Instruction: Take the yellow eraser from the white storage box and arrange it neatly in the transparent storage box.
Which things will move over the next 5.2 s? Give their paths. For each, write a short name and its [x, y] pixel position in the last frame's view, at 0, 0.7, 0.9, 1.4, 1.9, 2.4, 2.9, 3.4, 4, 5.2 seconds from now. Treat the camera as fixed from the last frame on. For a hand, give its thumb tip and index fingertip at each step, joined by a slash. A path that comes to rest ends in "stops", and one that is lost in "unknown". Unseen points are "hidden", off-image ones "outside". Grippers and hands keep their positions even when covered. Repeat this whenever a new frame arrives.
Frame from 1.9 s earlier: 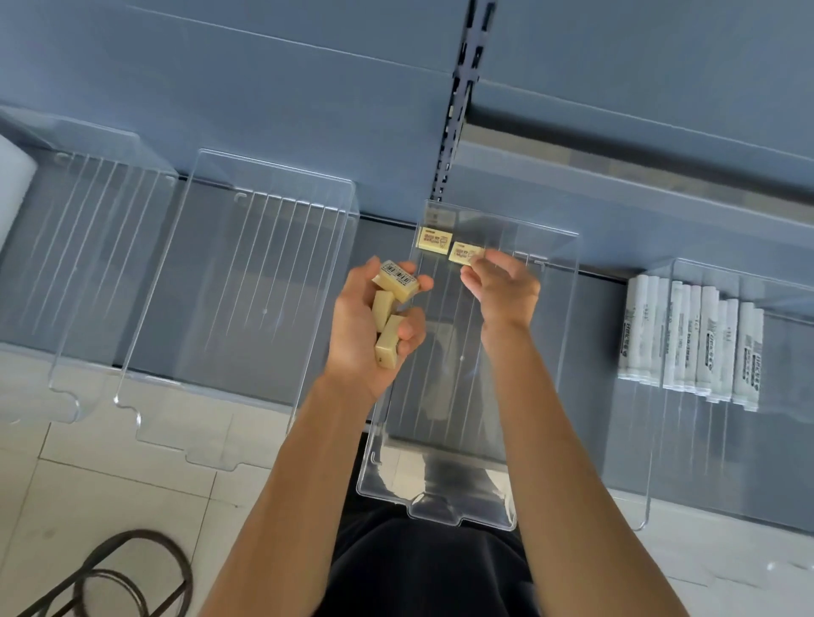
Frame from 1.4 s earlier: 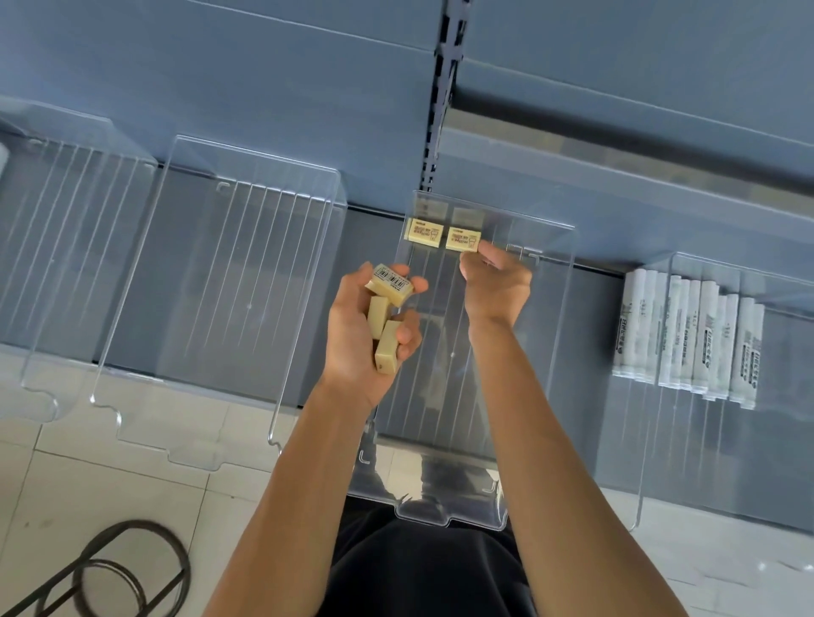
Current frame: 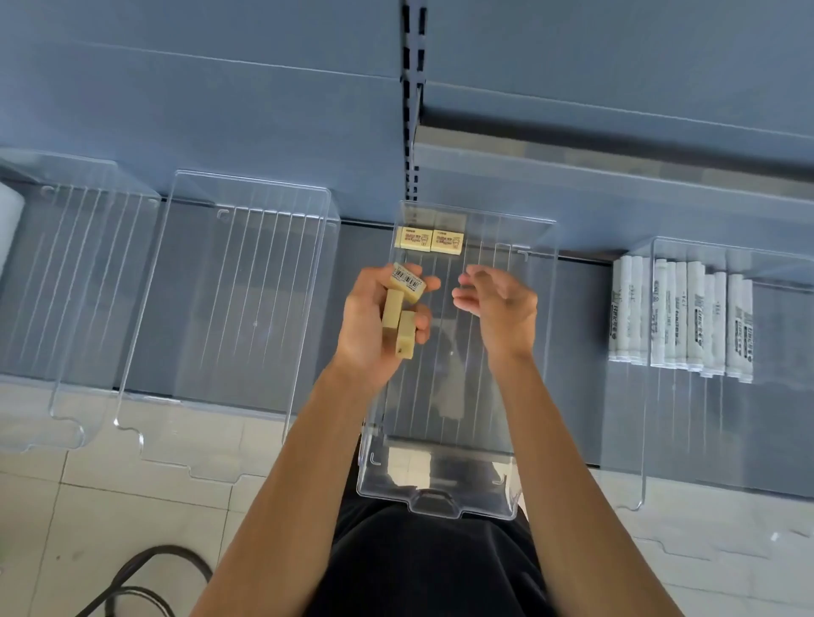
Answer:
yellow eraser: [406, 333] [457, 287] [478, 254] [482, 248] stops
yellow eraser: [406, 282] [420, 267] [423, 270] [430, 279] [430, 283] [441, 289] [452, 292] [459, 293] [471, 278] [518, 251]
yellow eraser: [392, 309] [429, 302] [429, 302] [426, 308] [425, 309] [434, 318] hidden hidden hidden hidden
left hand: [398, 269]/[424, 274] [434, 272]/[440, 260] [433, 273]/[441, 258] [431, 284]/[446, 272] [430, 286]/[446, 275] [436, 285]/[453, 290] [441, 287]/[455, 282] [449, 288]/[456, 277] [461, 284]/[454, 274] [433, 275]/[458, 270]
right hand: [476, 272]/[464, 273] [471, 292]/[471, 289] [491, 260]/[491, 260] [497, 252]/[501, 253] [493, 266]/[475, 261] [470, 275]/[460, 273] [467, 299]/[456, 306] [478, 297]/[470, 285] [475, 290]/[471, 281] [499, 267]/[498, 258]

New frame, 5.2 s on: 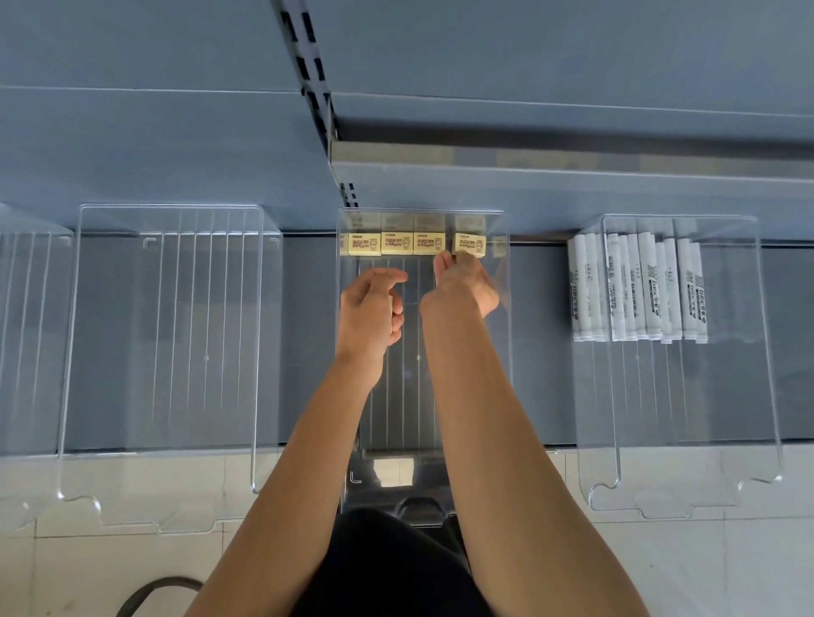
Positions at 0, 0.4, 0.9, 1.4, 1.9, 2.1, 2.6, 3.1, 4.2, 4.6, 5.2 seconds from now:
yellow eraser: hidden hidden [399, 309] [407, 286] [380, 282] [374, 278] [363, 241] [356, 241] [373, 259] [373, 259] hidden
left hand: [385, 285]/[409, 278] [384, 281]/[406, 279] [387, 292]/[407, 283] [409, 286]/[408, 257] [375, 292]/[376, 273] [363, 294]/[366, 272] [351, 318]/[347, 274] [347, 314]/[337, 268] outside/[33, 587] outside outside
right hand: [452, 265]/[451, 255] [446, 269]/[481, 255] [447, 271]/[473, 253] [438, 284]/[431, 294] [394, 274]/[385, 279] [389, 274]/[381, 257] [370, 249]/[380, 238] [369, 244]/[373, 245] [96, 544]/[69, 539] outside outside

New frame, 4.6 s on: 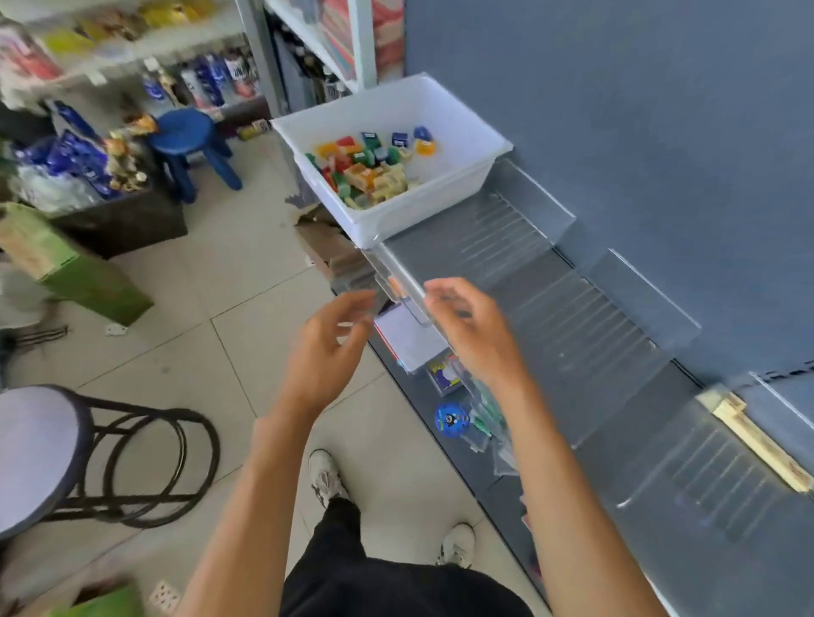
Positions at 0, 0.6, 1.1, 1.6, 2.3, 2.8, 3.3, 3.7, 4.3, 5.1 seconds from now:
handful of yellow erasers: hidden hidden hidden hidden hidden hidden [403, 194] [412, 166] hidden hidden
left hand: [365, 316]/[381, 297] [272, 175]/[283, 156] [333, 112]/[349, 108] [401, 160]/[417, 164] [396, 202]/[425, 180] [391, 213]/[402, 185] [397, 201]/[408, 187] [418, 177]/[416, 166] [428, 183]/[428, 181] [416, 185]/[415, 180]
right hand: [427, 297]/[420, 287] [327, 161]/[324, 153] [366, 85]/[367, 91] [420, 119]/[423, 112] [435, 139]/[442, 136] [436, 128]/[444, 134] [433, 145]/[440, 145] [417, 160]/[422, 160] [429, 139]/[437, 149] [421, 162]/[430, 162]

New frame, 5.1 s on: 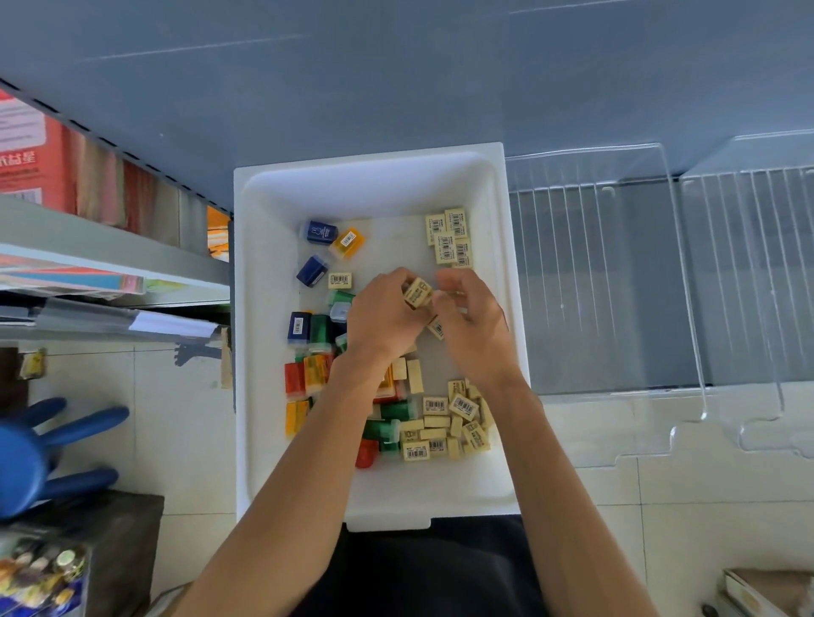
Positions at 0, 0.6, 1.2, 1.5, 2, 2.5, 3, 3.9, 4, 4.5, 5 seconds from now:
yellow eraser: [417, 293] [415, 307] [420, 314] [417, 311] [425, 308] [414, 306] [427, 351] outside outside outside outside
handful of yellow erasers: hidden hidden hidden hidden [411, 302] [397, 303] [403, 335] outside outside outside outside
left hand: [431, 300]/[419, 293] [423, 316]/[424, 280] [426, 320]/[417, 304] [428, 319]/[415, 308] [429, 304]/[415, 294] [420, 314]/[421, 288] [429, 353]/[434, 308] outside outside outside outside
right hand: [440, 292]/[436, 270] [426, 306]/[425, 296] [434, 324]/[428, 304] [428, 322]/[425, 303] [435, 337]/[430, 323] [428, 314]/[429, 301] [435, 352]/[439, 342] outside outside outside outside

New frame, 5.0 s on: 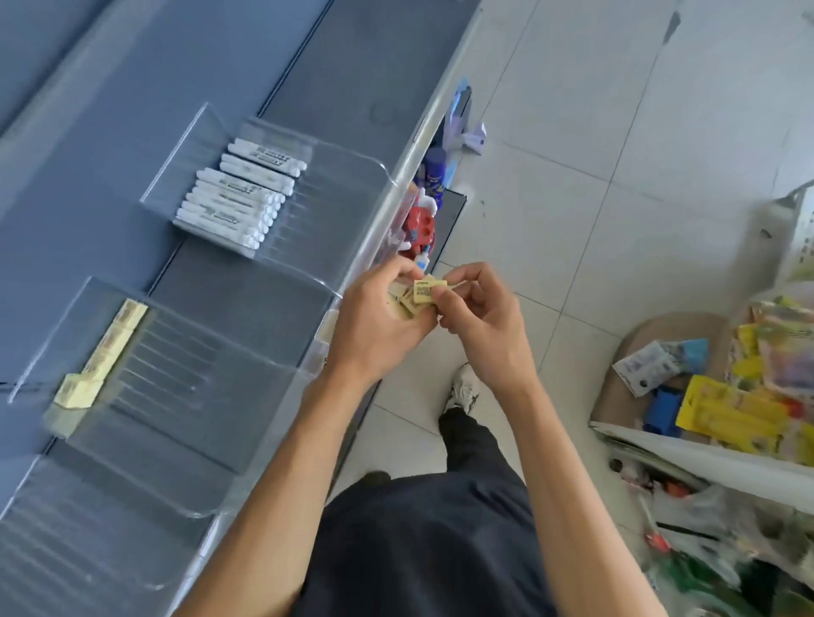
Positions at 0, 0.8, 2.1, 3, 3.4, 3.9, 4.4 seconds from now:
yellow eraser: [429, 291] [260, 142] [82, 341] [86, 357] stops
yellow eraser: hidden hidden [135, 373] [116, 377] [92, 366] [105, 369] [107, 350]
handful of yellow erasers: [404, 299] [247, 158] [129, 397] [109, 400] [76, 390] [104, 407] [109, 411]
left hand: [444, 299]/[425, 287] [280, 152]/[254, 133] [136, 363]/[116, 378] [111, 363]/[102, 381] [95, 351]/[67, 365] [120, 373]/[81, 381] [114, 380]/[76, 381]
right hand: [437, 290]/[441, 289] [256, 121]/[264, 121] [72, 331]/[77, 329] [82, 334]/[90, 350] [72, 363]/[74, 357] [90, 361]/[96, 361] [99, 341]/[98, 349]

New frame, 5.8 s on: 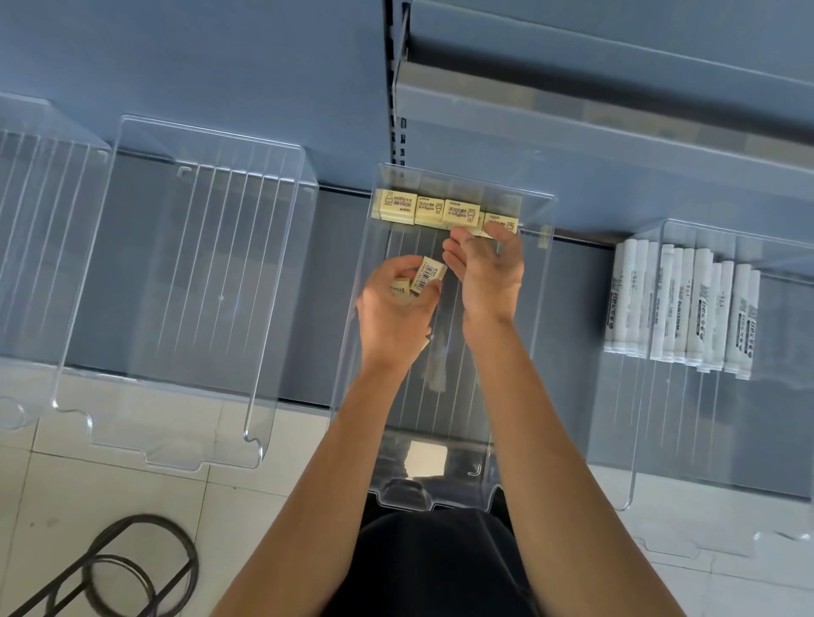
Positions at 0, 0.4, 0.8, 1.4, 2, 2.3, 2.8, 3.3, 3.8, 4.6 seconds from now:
yellow eraser: [427, 276] [430, 290] [443, 313] [451, 308] [455, 265] [474, 245] [503, 223] [497, 218] [500, 219] [505, 235]
handful of yellow erasers: [401, 289] [402, 297] [400, 322] [403, 319] [405, 282] [405, 277] [418, 302] [417, 303] [418, 302] [416, 310]
left hand: [434, 275]/[423, 254] [438, 285]/[430, 265] [442, 308]/[429, 284] [436, 306]/[438, 295] [431, 267]/[433, 256] [435, 263]/[433, 248] [423, 268]/[426, 257] [425, 267]/[429, 256] [421, 269]/[426, 257] [393, 257]/[418, 263]
right hand: [461, 233]/[480, 226] [436, 275]/[440, 272] [450, 300]/[440, 301] [454, 288]/[462, 288] [458, 272]/[451, 265] [471, 253]/[471, 251] [496, 230]/[499, 236] [483, 215]/[479, 224] [480, 221]/[488, 231] [425, 306]/[416, 336]

